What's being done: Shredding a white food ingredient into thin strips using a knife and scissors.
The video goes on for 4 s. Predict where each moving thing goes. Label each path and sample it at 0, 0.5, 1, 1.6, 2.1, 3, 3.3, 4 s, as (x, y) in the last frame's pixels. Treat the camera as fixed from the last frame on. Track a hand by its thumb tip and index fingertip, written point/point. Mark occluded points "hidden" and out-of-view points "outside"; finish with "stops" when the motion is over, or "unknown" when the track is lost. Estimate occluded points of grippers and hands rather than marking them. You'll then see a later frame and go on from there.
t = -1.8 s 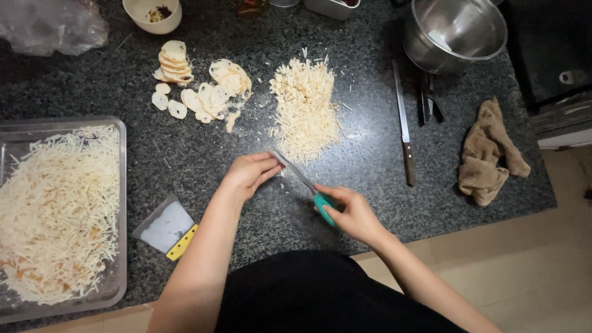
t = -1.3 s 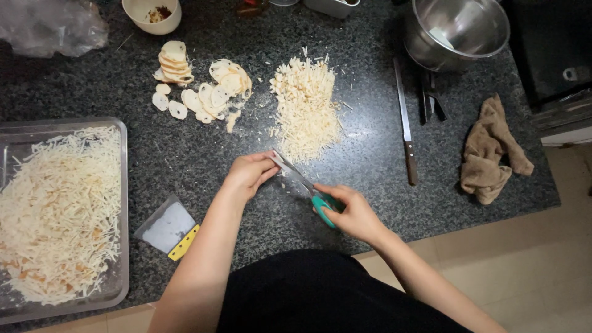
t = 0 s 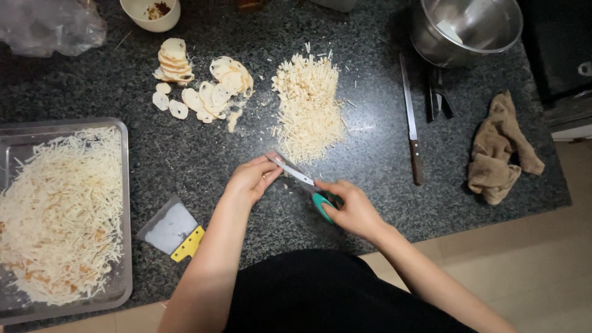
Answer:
teal-handled scissors: (313, 185) (319, 175) (376, 133) (362, 120) (360, 117) (378, 158) (381, 178) (373, 191)
oval white food slice: (221, 95) (221, 95) (221, 95) (234, 99) (245, 101) (344, 173) (344, 184) (329, 194)
left hand: (276, 165)/(272, 154) (274, 162)/(270, 152) (319, 174)/(299, 132) (232, 86)/(213, 62) (249, 100)/(242, 100) (335, 152)/(322, 153) (336, 163)/(329, 160) (321, 174)/(326, 171)
right hand: (324, 208)/(316, 185) (330, 199)/(321, 178) (373, 151)/(385, 129) (359, 144)/(374, 122) (359, 138)/(372, 118) (391, 186)/(384, 158) (401, 204)/(387, 175) (396, 213)/(380, 191)

